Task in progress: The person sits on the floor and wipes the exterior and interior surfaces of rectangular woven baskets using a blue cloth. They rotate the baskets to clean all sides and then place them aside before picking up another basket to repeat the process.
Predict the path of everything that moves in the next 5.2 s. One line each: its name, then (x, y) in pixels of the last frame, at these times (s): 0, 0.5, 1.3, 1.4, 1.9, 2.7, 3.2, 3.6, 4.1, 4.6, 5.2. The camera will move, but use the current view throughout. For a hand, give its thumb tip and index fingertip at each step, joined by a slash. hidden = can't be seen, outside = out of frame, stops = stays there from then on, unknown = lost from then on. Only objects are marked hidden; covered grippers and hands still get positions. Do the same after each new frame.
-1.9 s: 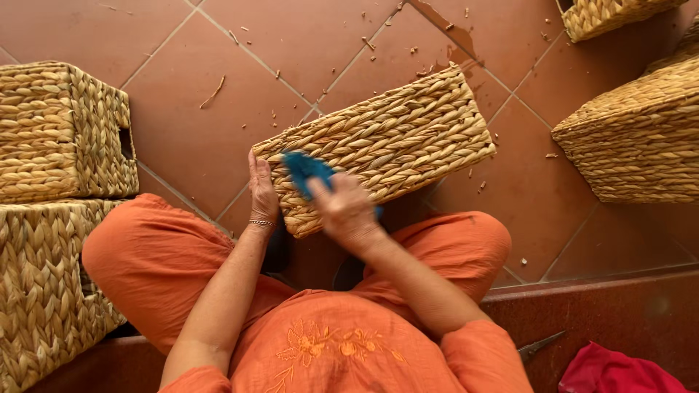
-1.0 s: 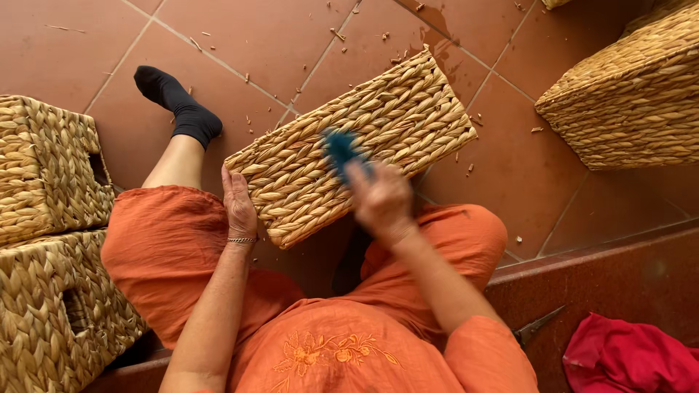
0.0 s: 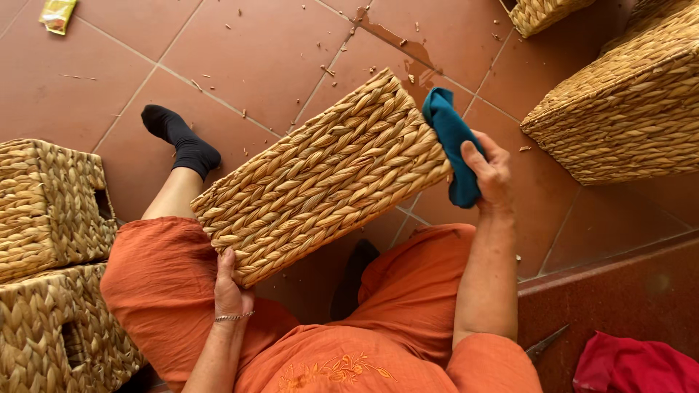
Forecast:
rectangular woven basket: (323, 177) (343, 165) (323, 157) (320, 138) (317, 148) (311, 151) (323, 148) (310, 161) (315, 164) (319, 152) (307, 161)
blue cloth: (453, 146) (357, 210) (329, 219) (319, 231) (339, 110) (364, 66) (331, 233) (383, 47) (286, 141) (289, 248) (340, 43)
left hand: (226, 250)/(234, 234) (229, 209)/(217, 199) (261, 195)/(268, 197) (272, 191)/(279, 195) (274, 199)/(279, 215) (268, 199)/(280, 223) (258, 195)/(273, 215) (256, 201)/(284, 208) (238, 218)/(287, 211) (227, 201)/(294, 204) (257, 206)/(272, 233)
right hand: (464, 141)/(455, 133) (363, 241)/(369, 208) (332, 256)/(328, 230) (325, 267)/(323, 238) (342, 144)/(353, 115) (366, 93)/(376, 60) (337, 269)/(332, 245) (366, 75)/(381, 40) (308, 162)/(292, 140) (296, 281)/(280, 262) (339, 70)/(347, 33)

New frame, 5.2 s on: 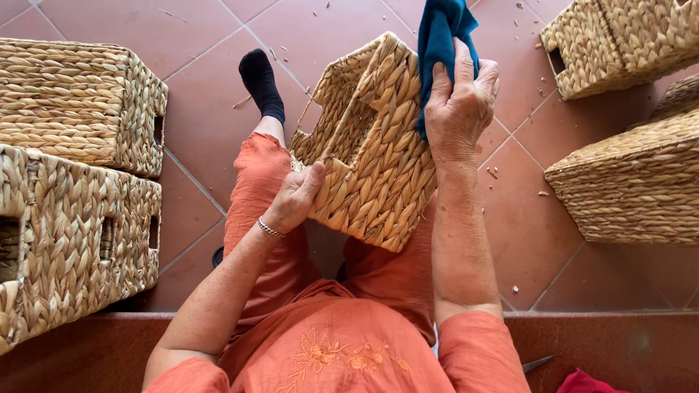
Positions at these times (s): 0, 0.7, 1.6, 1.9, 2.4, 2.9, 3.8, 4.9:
rectangular woven basket: (371, 142) (378, 148) (366, 144) (371, 151) (376, 131) (372, 154) (389, 120) (375, 152)
blue cloth: (443, 49) (467, 100) (406, 155) (374, 201) (331, 209) (414, 59) (356, 152) (447, 133)
left hand: (316, 167)/(318, 196) (317, 168)/(314, 191) (282, 170)/(293, 185) (292, 184)/(291, 206) (290, 157)/(304, 189) (298, 172)/(331, 185) (298, 140)/(329, 178) (309, 186)/(308, 206)
right hand: (433, 71)/(453, 43) (457, 106)/(484, 86) (397, 189)/(411, 161) (384, 227)/(377, 203) (338, 229)/(327, 205) (399, 98)/(421, 67) (361, 184)/(358, 153) (435, 154)/(453, 134)

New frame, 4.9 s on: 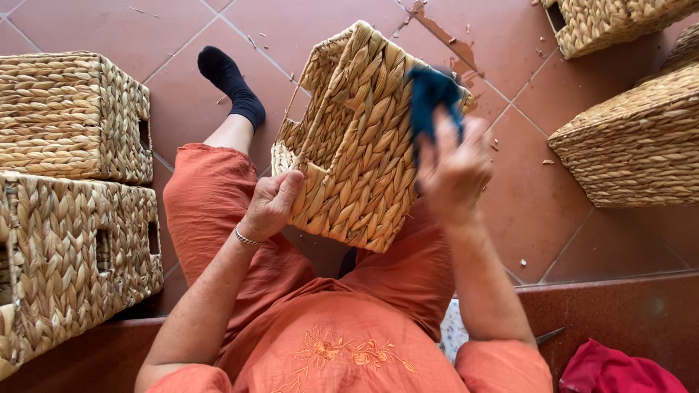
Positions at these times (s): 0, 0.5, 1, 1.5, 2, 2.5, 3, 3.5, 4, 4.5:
rectangular woven basket: (363, 136) (337, 165) (372, 146) (368, 141) (374, 137) (371, 139) (368, 147) (365, 147) (349, 158) (356, 155)
blue cloth: (435, 109) (446, 146) (486, 164) (375, 238) (336, 182) (362, 128) (413, 85) (318, 252) (409, 106) (375, 136)
left hand: (297, 178)/(299, 199) (262, 93)/(322, 106) (324, 113)/(331, 137) (295, 192)/(300, 204) (306, 176)/(310, 179) (302, 175)/(307, 182) (302, 181)/(304, 195) (286, 175)/(289, 191) (280, 173)/(285, 189) (282, 179)/(283, 197)
right hand: (424, 134)/(441, 110) (462, 153)/(457, 129) (516, 170)/(501, 132) (381, 237)/(373, 223) (349, 203)/(341, 188) (368, 156)/(362, 143) (415, 97)/(413, 85) (329, 270)/(323, 266) (404, 117)/(412, 101) (392, 161)/(388, 155)

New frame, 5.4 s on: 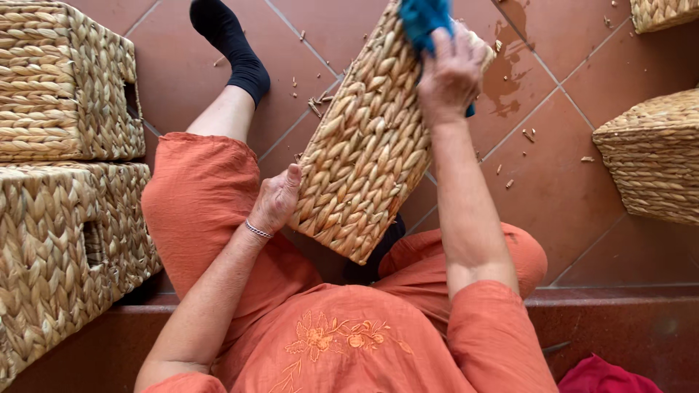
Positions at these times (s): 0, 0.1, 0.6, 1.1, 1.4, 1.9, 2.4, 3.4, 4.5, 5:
blue cloth: (428, 26) (437, 21) (336, 153) (411, 83) (367, 183) (361, 189) (363, 191) (483, 24) (340, 202) (436, 67)
left hand: (295, 166)/(294, 189) (292, 165)/(297, 185) (288, 166)/(294, 189) (307, 172)/(300, 178) (304, 160)/(299, 119) (357, 132)/(353, 108) (356, 135)/(354, 98) (342, 106)/(330, 125) (323, 96)/(331, 104) (298, 165)/(310, 172)
right hand: (428, 51)/(435, 33) (431, 40)/(440, 14) (357, 167)/(349, 167) (411, 115)/(414, 98) (372, 209)/(372, 194) (368, 218)/(367, 201) (366, 220)/(368, 204) (471, 43)/(485, 17) (351, 226)/(343, 218) (427, 103)/(433, 85)

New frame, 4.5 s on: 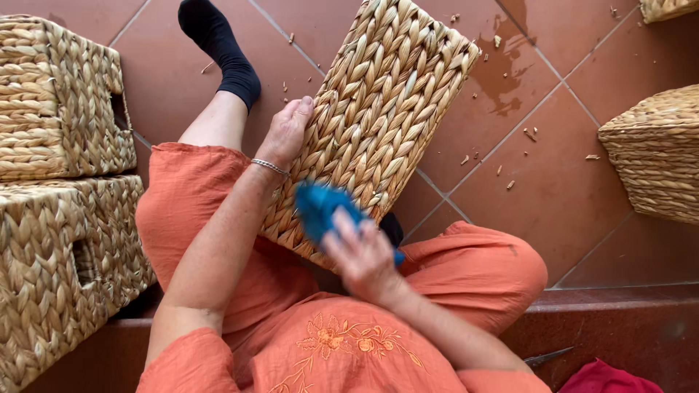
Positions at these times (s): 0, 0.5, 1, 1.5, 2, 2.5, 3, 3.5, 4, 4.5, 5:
rectangular woven basket: (369, 131) (372, 133) (386, 127) (385, 126) (370, 137) (374, 140) (370, 138) (372, 134) (381, 128) (368, 131) (371, 133)
blue cloth: (330, 214) (427, 70) (329, 151) (319, 211) (444, 64) (349, 219) (387, 115) (343, 110) (310, 245) (411, 36) (363, 161)
left hand: (311, 101)/(321, 109) (289, 174)/(302, 179) (281, 158)/(303, 190) (290, 155)/(303, 183) (293, 162)/(305, 181) (293, 167)/(298, 184) (290, 163)/(297, 183) (282, 159)/(311, 172) (270, 151)/(314, 176) (292, 164)/(310, 177) (291, 170)/(304, 182)
right hand: (342, 239)/(333, 231) (418, 107)/(424, 89) (348, 165)/(343, 164) (337, 235)/(323, 228) (439, 82)/(447, 59) (372, 241)/(364, 235) (391, 156)/(387, 135) (368, 135)/(358, 126) (322, 269)/(308, 259) (411, 68)/(409, 50) (384, 188)/(374, 181)

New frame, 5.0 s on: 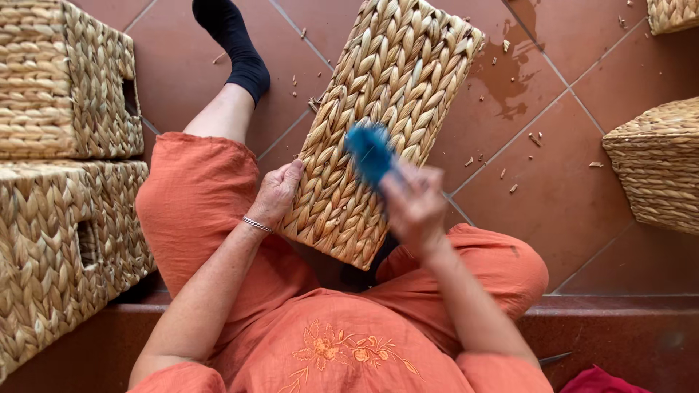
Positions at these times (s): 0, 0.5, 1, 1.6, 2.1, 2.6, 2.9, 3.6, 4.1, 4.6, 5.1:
rectangular woven basket: (380, 131) (363, 131) (364, 129) (345, 104) (298, 115) (265, 76) (267, 70) (294, 98) (294, 86) (299, 91) (301, 99)
blue cloth: (372, 156) (381, 184) (412, 195) (374, 208) (351, 106) (433, 90) (424, 95) (432, 138) (243, 116) (387, 90) (371, 69)
left hand: (299, 164)/(311, 176) (280, 159)/(293, 168) (284, 234)/(273, 198) (249, 205)/(248, 172) (134, 113)/(167, 89) (108, 66)/(135, 69) (122, 64)/(141, 66) (134, 93)/(136, 67) (282, 208)/(194, 129) (287, 206)/(197, 130) (282, 201)/(202, 141)
right hand: (392, 184)/(382, 176) (370, 216)/(381, 198) (412, 201)/(416, 188) (364, 226)/(379, 200) (353, 146)/(357, 124) (429, 82)/(440, 66) (440, 75)/(442, 63) (430, 122)/(440, 113) (273, 165)/(268, 143) (377, 113)/(385, 100) (369, 90)/(374, 72)

